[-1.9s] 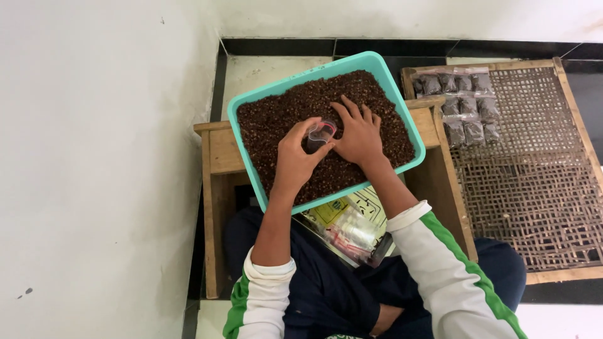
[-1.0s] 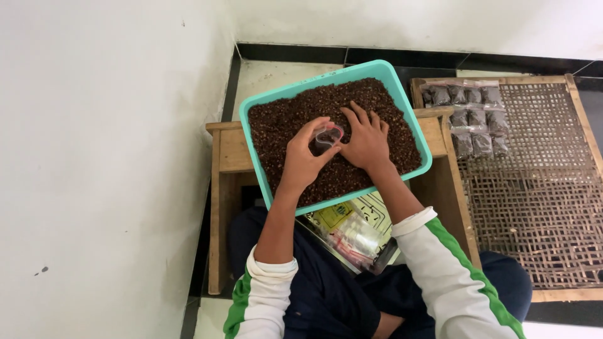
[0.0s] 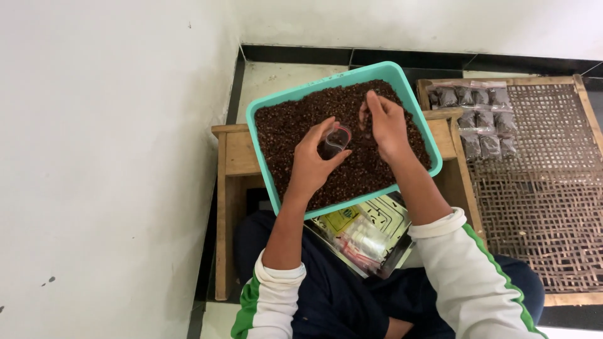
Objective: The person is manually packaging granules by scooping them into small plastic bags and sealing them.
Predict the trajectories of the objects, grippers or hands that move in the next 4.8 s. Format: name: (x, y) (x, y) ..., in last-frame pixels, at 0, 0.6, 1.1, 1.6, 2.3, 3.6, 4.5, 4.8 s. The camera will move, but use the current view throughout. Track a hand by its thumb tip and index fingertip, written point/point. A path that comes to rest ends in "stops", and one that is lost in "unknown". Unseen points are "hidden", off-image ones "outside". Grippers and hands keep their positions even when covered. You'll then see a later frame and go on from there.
left hand: (351, 151)/(335, 118) (348, 155)/(336, 121) (348, 156)/(336, 122) (351, 151)/(336, 118) (347, 148)/(334, 116) (351, 165)/(339, 133) (342, 158)/(338, 137) (346, 163)/(339, 145)
right hand: (374, 94)/(363, 113) (371, 57)/(356, 77) (371, 58)/(355, 79) (347, 111)/(352, 107) (332, 146)/(331, 136) (355, 147)/(352, 137) (349, 132)/(341, 136) (346, 137)/(340, 134)

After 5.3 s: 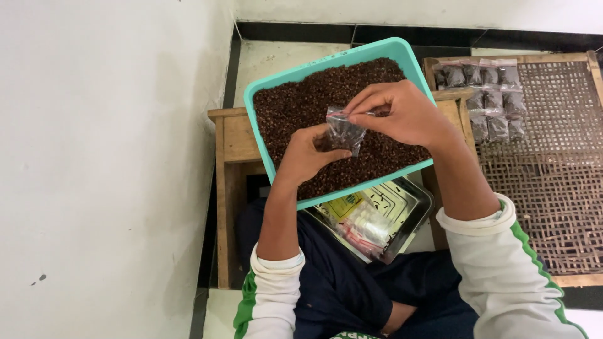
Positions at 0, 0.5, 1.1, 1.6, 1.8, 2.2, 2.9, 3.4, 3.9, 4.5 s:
left hand: (348, 154)/(343, 128) (354, 145)/(347, 114) (333, 122)/(331, 118) (324, 122)/(333, 116) (325, 121)/(329, 123) (321, 121)/(328, 126) (319, 119)/(326, 123) stops
right hand: (355, 118)/(350, 117) (352, 120)/(345, 119) (351, 120)/(345, 120) (352, 116)/(342, 115) (348, 121)/(339, 119) (363, 105)/(355, 103) (361, 105)/(355, 89) (339, 109)/(329, 93) (345, 108)/(332, 100) (342, 114)/(329, 106)

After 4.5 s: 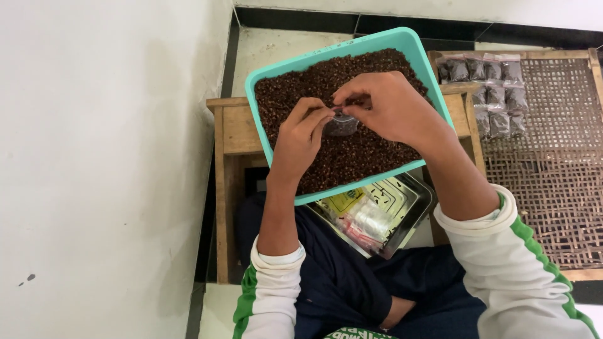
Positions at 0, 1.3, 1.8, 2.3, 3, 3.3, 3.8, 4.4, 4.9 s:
right hand: (352, 108)/(339, 100) (359, 103)/(350, 90) (361, 106)/(353, 96) (363, 120)/(360, 115) (351, 116)/(350, 89) (342, 117)/(343, 113) (340, 112)/(340, 110) stops

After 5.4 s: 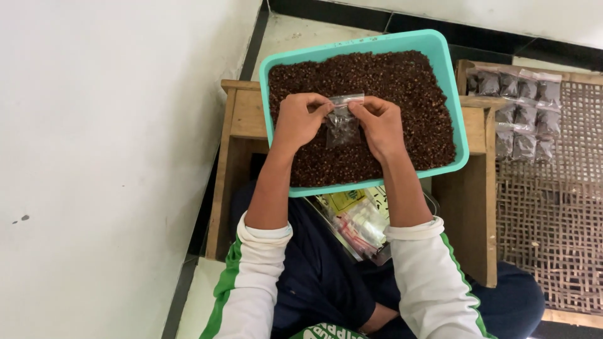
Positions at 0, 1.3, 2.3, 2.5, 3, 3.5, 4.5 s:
small clear zip bag with granules: (344, 122) (340, 123) (334, 102) (337, 102) (339, 103) (344, 111) (336, 107)
left hand: (326, 106)/(329, 105) (329, 104)/(335, 106) (344, 100)/(322, 109) (341, 102)/(330, 87) (361, 127)/(330, 93) (342, 122)/(332, 105) (330, 99)/(330, 103)

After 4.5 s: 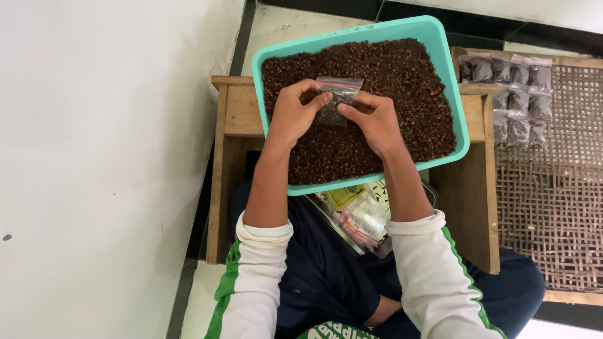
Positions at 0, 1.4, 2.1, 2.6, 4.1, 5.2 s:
small clear zip bag with granules: (335, 100) (333, 80) (337, 86) (406, 85) (537, 126) (539, 133)
left hand: (329, 92)/(328, 96) (341, 106)/(331, 85) (340, 92)/(330, 72) (377, 113)/(361, 77) (402, 123)/(395, 104) (425, 224)/(436, 223)
right hand: (339, 109)/(340, 99) (338, 108)/(343, 90) (337, 103)/(344, 80) (413, 100)/(426, 78) (535, 136)/(544, 127) (403, 230)/(402, 225)

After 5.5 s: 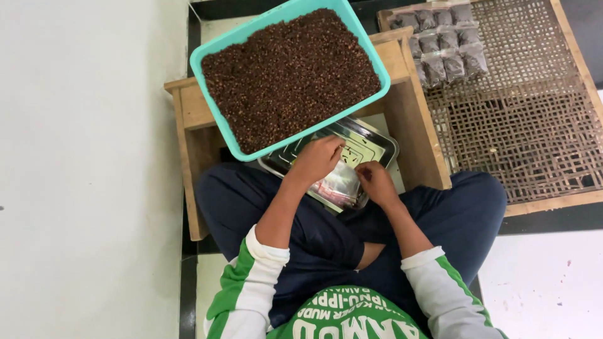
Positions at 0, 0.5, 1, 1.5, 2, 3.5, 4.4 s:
left hand: (341, 150)/(343, 149) (356, 150)/(363, 151) (364, 169)/(371, 164) (352, 176)/(360, 173) (354, 166)/(357, 162) (334, 158)/(335, 150) (333, 148)/(330, 143)
right hand: (358, 176)/(357, 170) (357, 177)/(358, 167) (357, 187)/(355, 162) (350, 191)/(352, 166) (349, 191)/(352, 166) (353, 167)/(352, 164) (360, 155)/(362, 151)

